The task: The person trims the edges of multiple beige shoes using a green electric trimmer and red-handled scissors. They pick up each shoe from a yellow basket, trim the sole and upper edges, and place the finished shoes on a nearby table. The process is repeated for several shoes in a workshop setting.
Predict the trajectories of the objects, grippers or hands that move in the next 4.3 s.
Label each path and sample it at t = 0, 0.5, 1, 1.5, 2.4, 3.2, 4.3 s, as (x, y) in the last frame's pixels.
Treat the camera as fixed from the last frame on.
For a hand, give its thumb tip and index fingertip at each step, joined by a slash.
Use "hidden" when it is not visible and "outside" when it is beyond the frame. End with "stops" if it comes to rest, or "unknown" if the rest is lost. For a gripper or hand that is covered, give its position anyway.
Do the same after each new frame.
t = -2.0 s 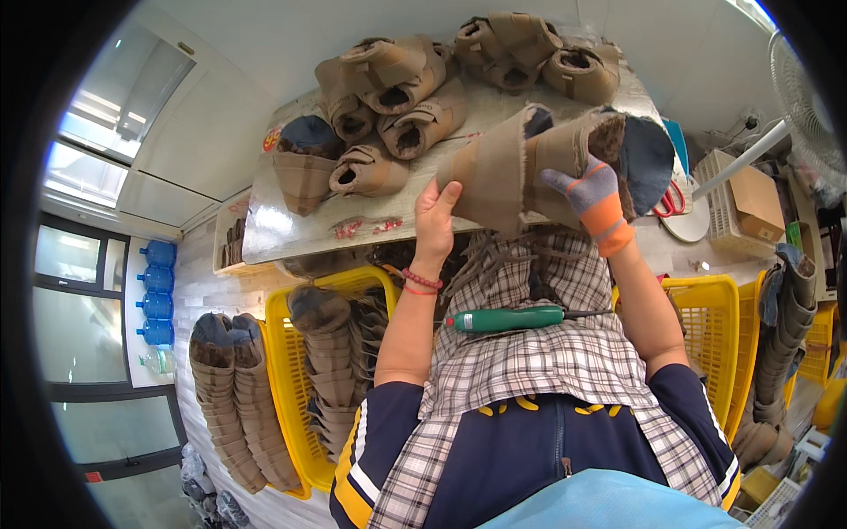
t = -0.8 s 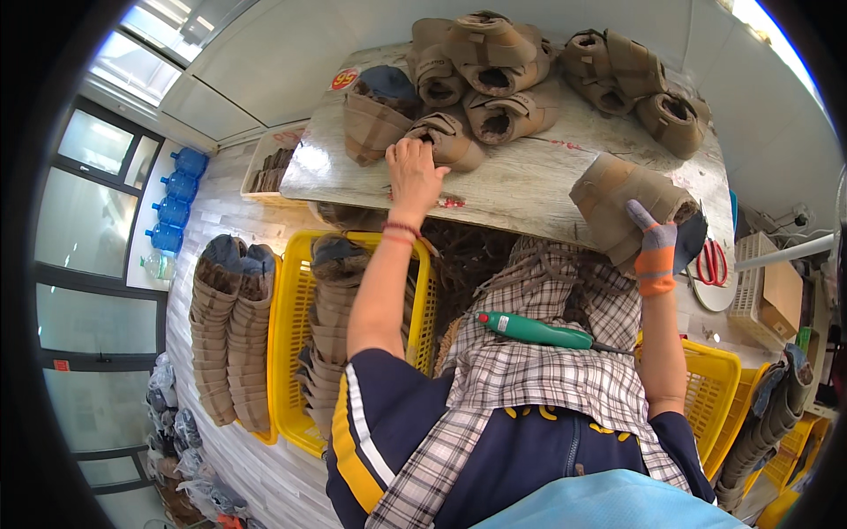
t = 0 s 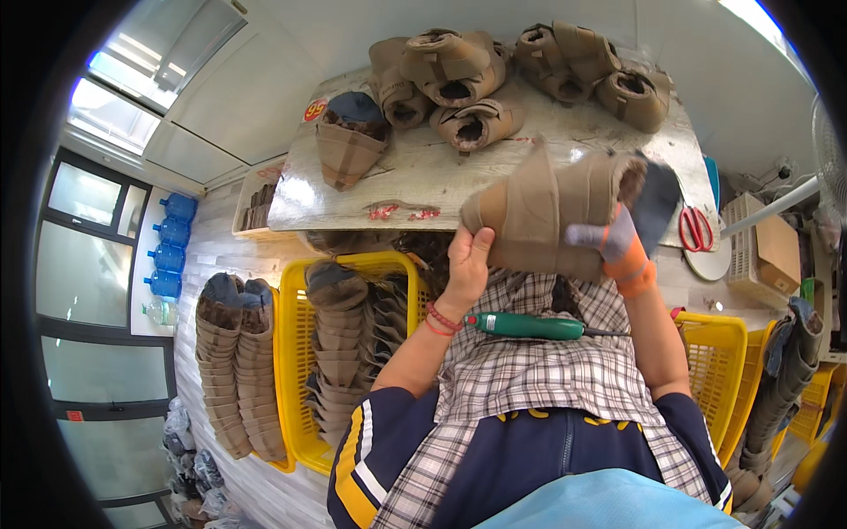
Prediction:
stack of nested beige shoe uppers: (598, 209) (607, 191) (626, 163) (625, 177) (613, 177) (585, 168) (553, 164)
beige shoe upper: (446, 57) (446, 57) (416, 69) (549, 174) hidden hidden hidden
beige shoe upper: (478, 124) (478, 124) (478, 124) (478, 124) (464, 110) (520, 167) hidden
left hand: (495, 231)/(497, 202) (467, 104)/(459, 90) (345, 91)/(350, 94) (542, 218)/(535, 181) (417, 131)/(427, 119) (520, 178)/(519, 163) (359, 184)/(357, 189)
right hand: (570, 233)/(565, 194) (645, 227)/(642, 193) (625, 165)/(632, 144) (616, 204)/(616, 168) (631, 180)/(625, 168) (603, 184)/(600, 160) (619, 175)/(614, 171)

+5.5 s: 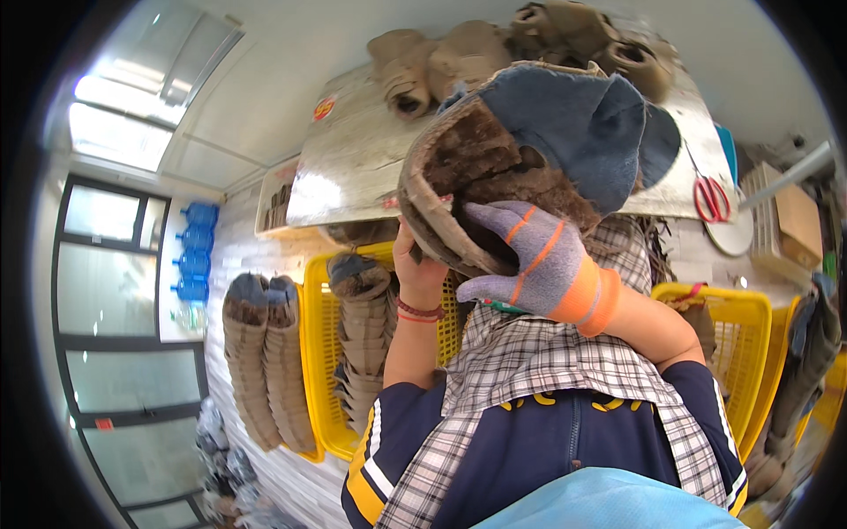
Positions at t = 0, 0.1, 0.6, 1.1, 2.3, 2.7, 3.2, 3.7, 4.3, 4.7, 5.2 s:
stack of nested beige shoe uppers: (651, 145) (651, 145) (651, 145) (651, 145) (578, 128) (596, 126) (572, 135) (576, 140) (575, 137) (574, 133) (546, 140)
beige shoe uppers with blue toe lining: (519, 161) (554, 165) (620, 224) (592, 204) (660, 140) (679, 143) (656, 133) (654, 123) hidden hidden hidden
left hand: (402, 221)/(425, 202) (432, 211)/(459, 195) (560, 212)/(577, 204) (505, 186)/(529, 199) (527, 103)/(521, 95) (582, 112)/(562, 74) (608, 122)/(600, 88) (606, 128)/(603, 91) (448, 111)/(444, 108) (472, 132)/(477, 116) (449, 147)/(459, 142)
right hand: (470, 296)/(479, 211) (492, 295)/(503, 216) (612, 258)/(605, 230) (669, 272)/(675, 249) (623, 156)/(623, 133) (641, 168)/(644, 146) (672, 174)/(659, 133) (635, 147)/(635, 126) (627, 174)/(624, 150) (620, 170)/(615, 135) (606, 156)/(603, 137)

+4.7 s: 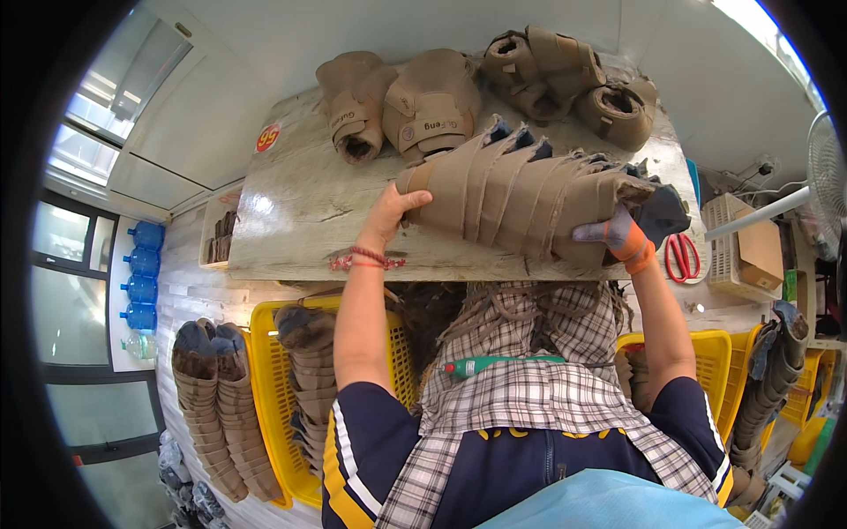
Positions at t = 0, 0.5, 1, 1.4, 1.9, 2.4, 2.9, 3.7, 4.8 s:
stack of nested beige shoe uppers: (536, 198) (506, 200) (520, 200) (520, 200) (520, 200) (520, 200) (524, 204) (514, 195) (514, 195)
beige shoe upper: (355, 106) (355, 106) (356, 104) (325, 111) (319, 104) (667, 258) (617, 201) hidden hidden
beige shoe upper: hidden hidden hidden (366, 91) (366, 91) (366, 91) (366, 91) (367, 90) (566, 330)
left hand: (431, 194)/(435, 172) (405, 206)/(414, 197) (350, 149)/(328, 141) (302, 144)/(286, 134) (299, 175)/(319, 171) (548, 199)/(553, 200) (571, 178)/(560, 158) (363, 131)/(362, 121) (423, 324)/(447, 296)
right hand: (579, 233)/(576, 194) (565, 216)/(562, 194) (681, 239)/(691, 231) (678, 254)/(690, 242) (679, 245)/(689, 232) (642, 261)/(647, 240) (590, 197)/(586, 183) (635, 254)/(624, 239) (495, 378)/(496, 338)

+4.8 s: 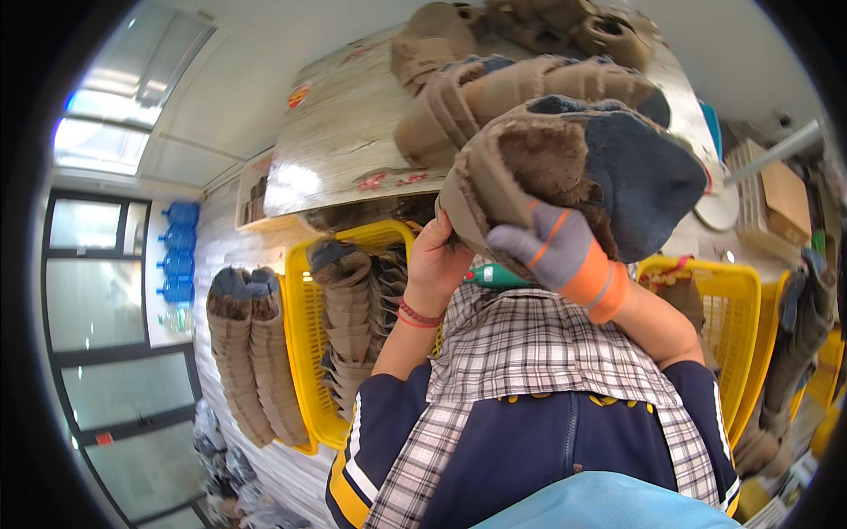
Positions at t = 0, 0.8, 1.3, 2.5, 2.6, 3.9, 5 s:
stack of nested beige shoe uppers: (516, 90) (516, 90) (516, 90) (540, 114) (537, 116) (571, 106) (553, 99)
beige shoe upper: (562, 185) (555, 206) (603, 218) (649, 131) hidden hidden hidden
beige shoe upper: (434, 48) (434, 48) (434, 48) (434, 48) (423, 32) (609, 221) hidden
left hand: (435, 215)/(459, 191) (454, 220)/(478, 225) (491, 228)/(516, 213) (467, 63)/(465, 54) (430, 63)/(432, 42) (560, 221)/(579, 201) (486, 57)/(484, 54)
right hand: (498, 242)/(501, 211) (635, 242)/(637, 220) (553, 251)/(545, 228) (639, 150)/(638, 132) (651, 162)/(650, 143) (598, 273)/(607, 217) (628, 137)/(622, 123)

